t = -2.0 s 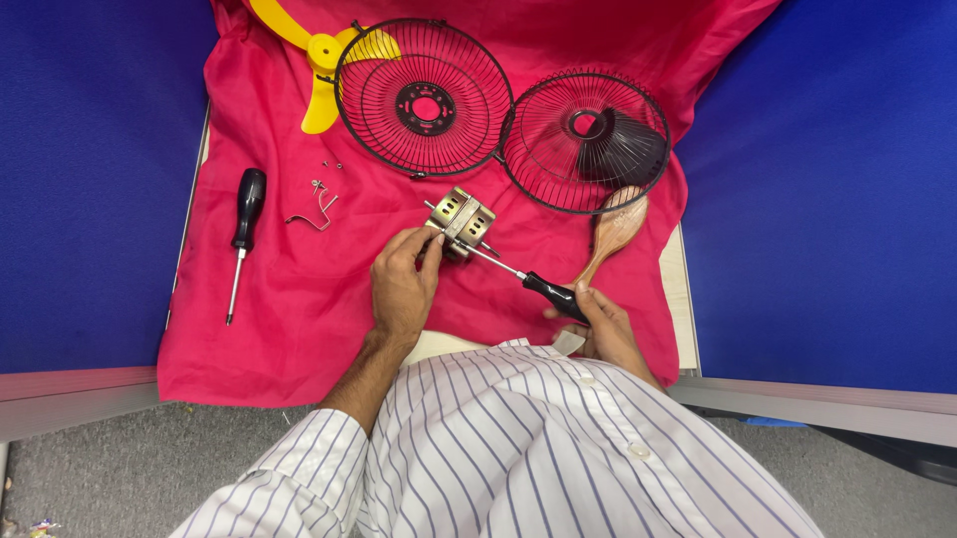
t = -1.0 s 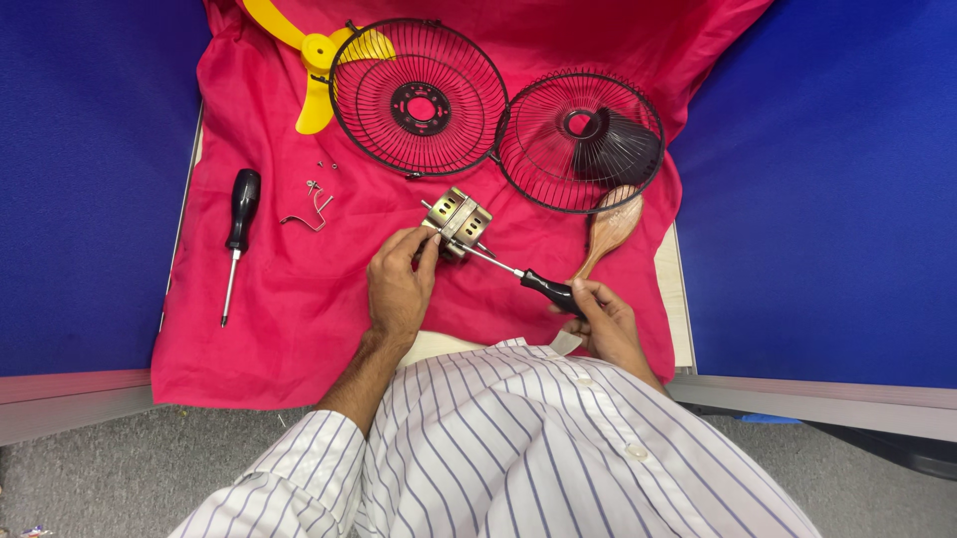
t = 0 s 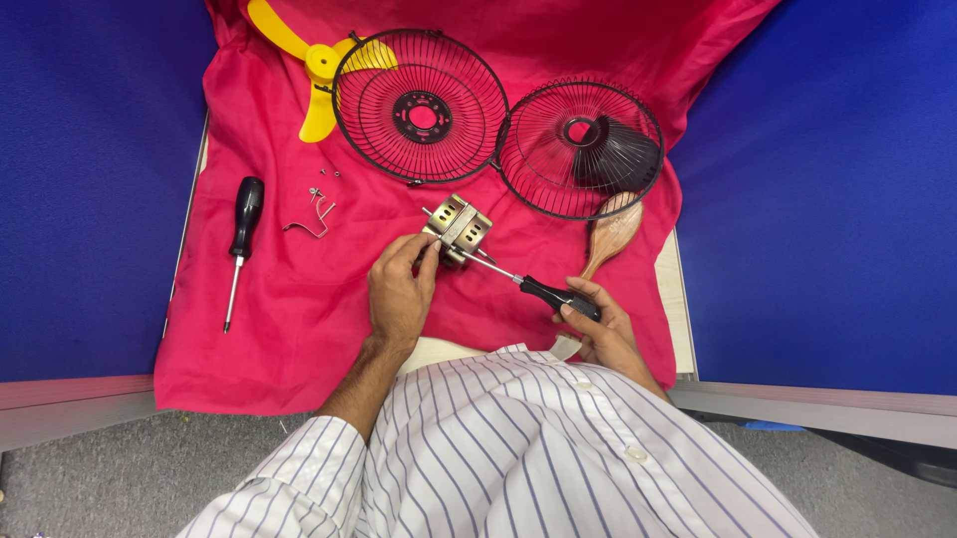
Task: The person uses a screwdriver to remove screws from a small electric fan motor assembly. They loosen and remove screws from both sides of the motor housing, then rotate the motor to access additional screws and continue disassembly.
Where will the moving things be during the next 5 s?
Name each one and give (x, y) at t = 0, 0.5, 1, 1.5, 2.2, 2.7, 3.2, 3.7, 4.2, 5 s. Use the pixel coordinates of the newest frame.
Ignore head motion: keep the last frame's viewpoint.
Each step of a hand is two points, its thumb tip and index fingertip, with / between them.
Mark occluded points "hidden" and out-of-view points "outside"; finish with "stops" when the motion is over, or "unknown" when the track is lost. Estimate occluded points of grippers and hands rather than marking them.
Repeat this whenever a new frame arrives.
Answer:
right hand: (569, 308)/(568, 285) (569, 308)/(559, 300) (576, 286)/(555, 291) (571, 303)/(567, 282) (573, 309)/(572, 289) (575, 299)/(574, 279) (584, 280)/(574, 276) (584, 283)/(564, 284) (581, 302)/(577, 284) (580, 289)/(574, 274)

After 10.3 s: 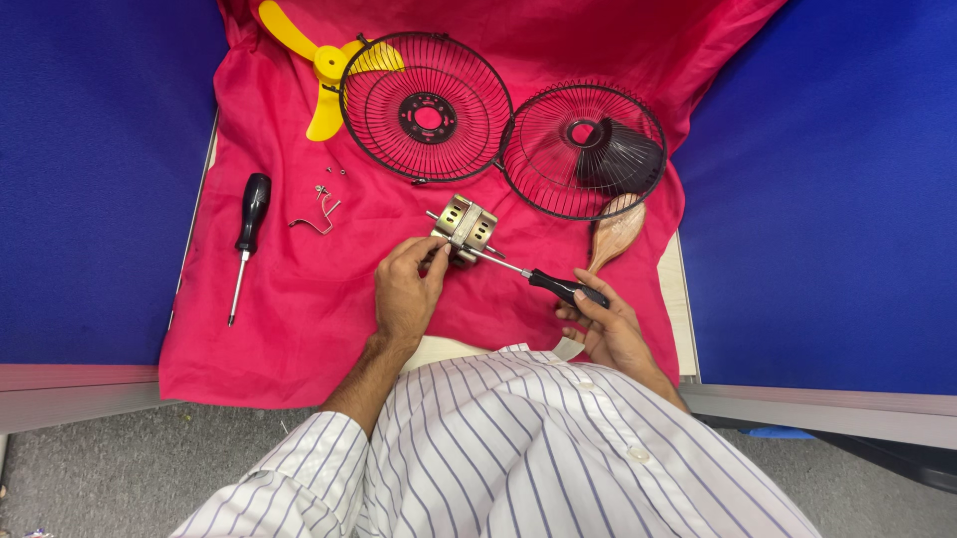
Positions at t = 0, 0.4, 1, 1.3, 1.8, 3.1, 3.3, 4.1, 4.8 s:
right hand: (584, 294)/(576, 277) (580, 296)/(579, 276) (580, 297)/(573, 282) (579, 293)/(570, 283) (580, 291)/(568, 281) (576, 295)/(573, 276) (574, 295)/(571, 277) (571, 300)/(573, 282) (572, 293)/(557, 294)

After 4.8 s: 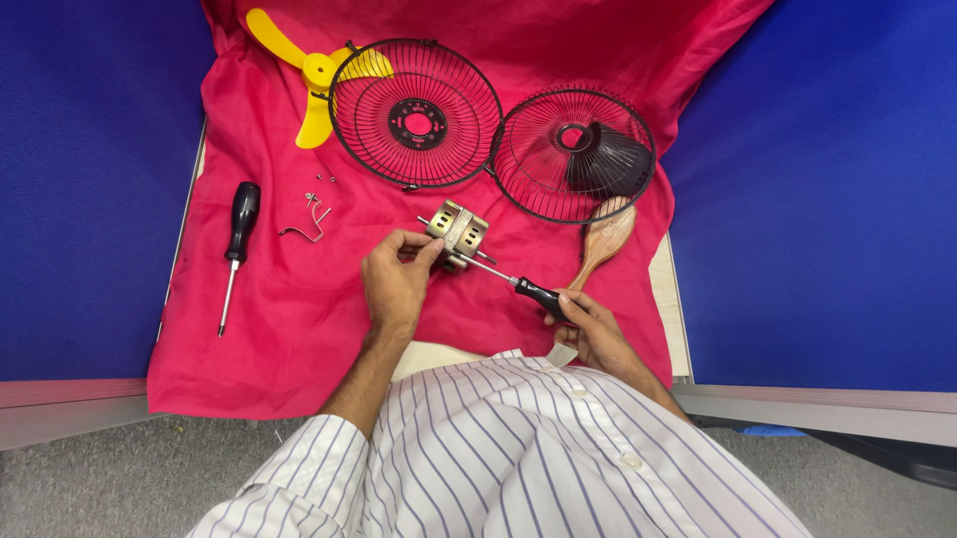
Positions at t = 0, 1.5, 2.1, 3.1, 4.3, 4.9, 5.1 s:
black-handled screwdriver: (523, 285) (528, 283) (530, 283) (520, 299) (520, 295) (534, 295) (545, 277)
left hand: (439, 242)/(431, 244) (458, 262)/(442, 249) (454, 255)/(440, 249) (452, 256)/(439, 250) (450, 261)/(439, 252) (454, 250)/(438, 248) (460, 227)/(433, 209)
right hand: (565, 296)/(550, 298) (561, 293)/(546, 288) (536, 295)/(532, 276) (534, 292)/(516, 314) (527, 300)/(523, 304) (545, 293)/(535, 298) (552, 281)/(544, 277)

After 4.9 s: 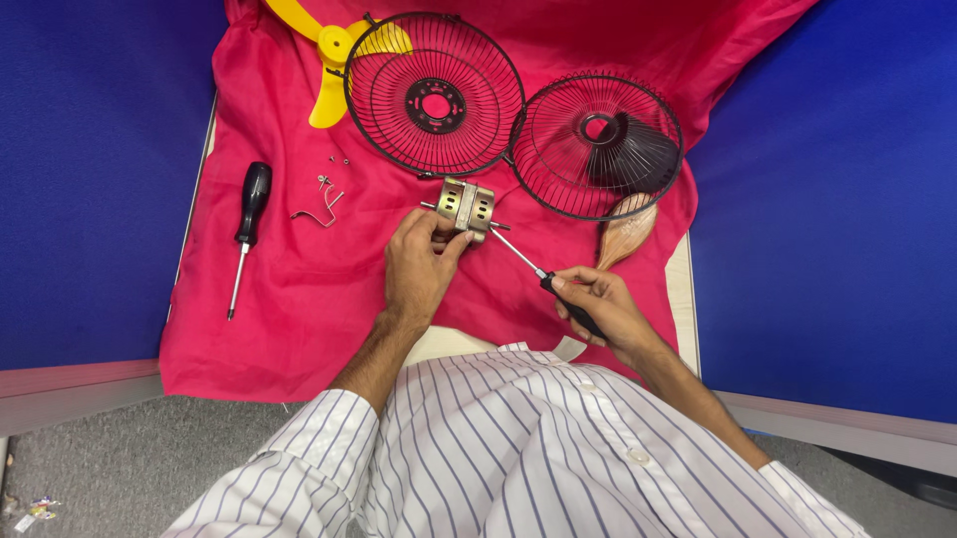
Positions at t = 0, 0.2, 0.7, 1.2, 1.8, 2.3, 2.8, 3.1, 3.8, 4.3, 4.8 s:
black-handled screwdriver: (547, 281) (561, 263) (537, 248) (535, 254) (536, 256) (537, 257) (534, 263) (527, 271) (537, 264) (498, 266) (498, 266)
metal fan motor: (465, 208) (466, 208) (459, 220) (454, 227) (456, 230) (457, 232) (457, 230) (454, 229) (450, 236) (439, 228) (458, 236)
left hand: (468, 231)/(452, 229) (475, 207)/(448, 188) (470, 211)/(453, 182) (462, 218)/(451, 197) (464, 220)/(453, 197) (466, 225)/(458, 200) (461, 223)/(454, 197) (457, 218)/(448, 195) (464, 279)/(419, 214) (461, 251)/(412, 198) (483, 256)/(445, 209)
right hand: (559, 280)/(548, 285) (567, 268)/(559, 263) (545, 263)/(536, 241) (545, 267)/(538, 249) (546, 268)/(538, 247) (548, 266)/(538, 250) (548, 261)/(533, 263) (538, 278)/(528, 264) (539, 282)/(548, 251) (525, 279)/(541, 239) (469, 275)/(481, 211)

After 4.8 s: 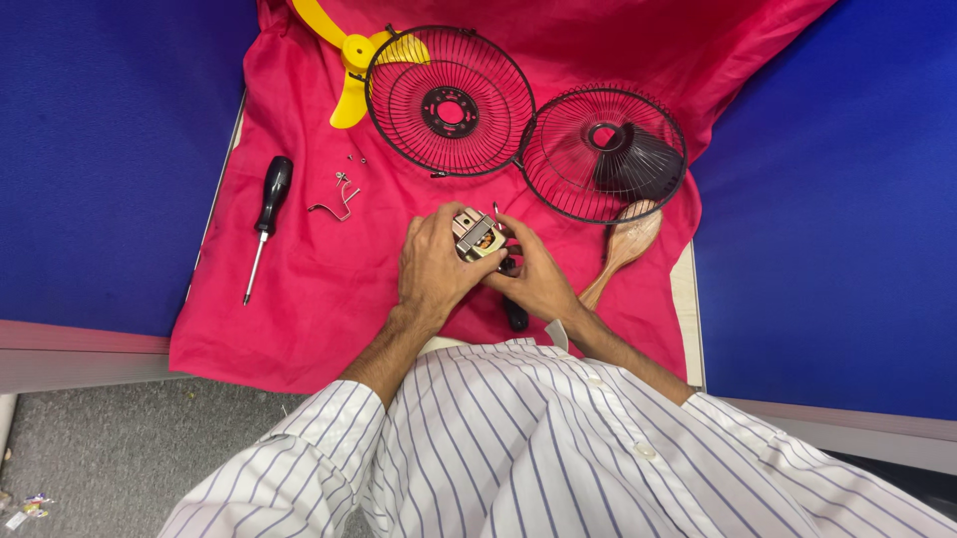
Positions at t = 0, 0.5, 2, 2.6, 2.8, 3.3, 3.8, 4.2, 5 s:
black-handled screwdriver: (508, 267) (508, 267) (549, 271) (520, 278) (519, 286) (537, 272) (521, 276) (559, 280) (557, 307)
metal fan motor: (474, 236) (472, 239) (479, 240) (479, 240) (479, 240) (484, 238) (488, 250) stops
long silver screw: (353, 196) (353, 196) (386, 213) (489, 292) (491, 298) (502, 275) (493, 279) (527, 281) (526, 308)
left hand: (497, 257)/(462, 210) (473, 269)/(441, 221) (392, 219)/(389, 213) (483, 292)/(480, 278) (485, 298)/(482, 284) (467, 264)/(460, 244) (476, 276)/(473, 264) (475, 284)/(475, 273) (464, 337)/(460, 309)
right hand: (482, 276)/(495, 214) (484, 271)/(500, 217) (541, 283)/(541, 257) (496, 295)/(497, 291) (497, 304)/(496, 301) (514, 285)/(512, 281) (502, 290)/(503, 287) (536, 286)/(535, 283) (535, 310)/(532, 310)

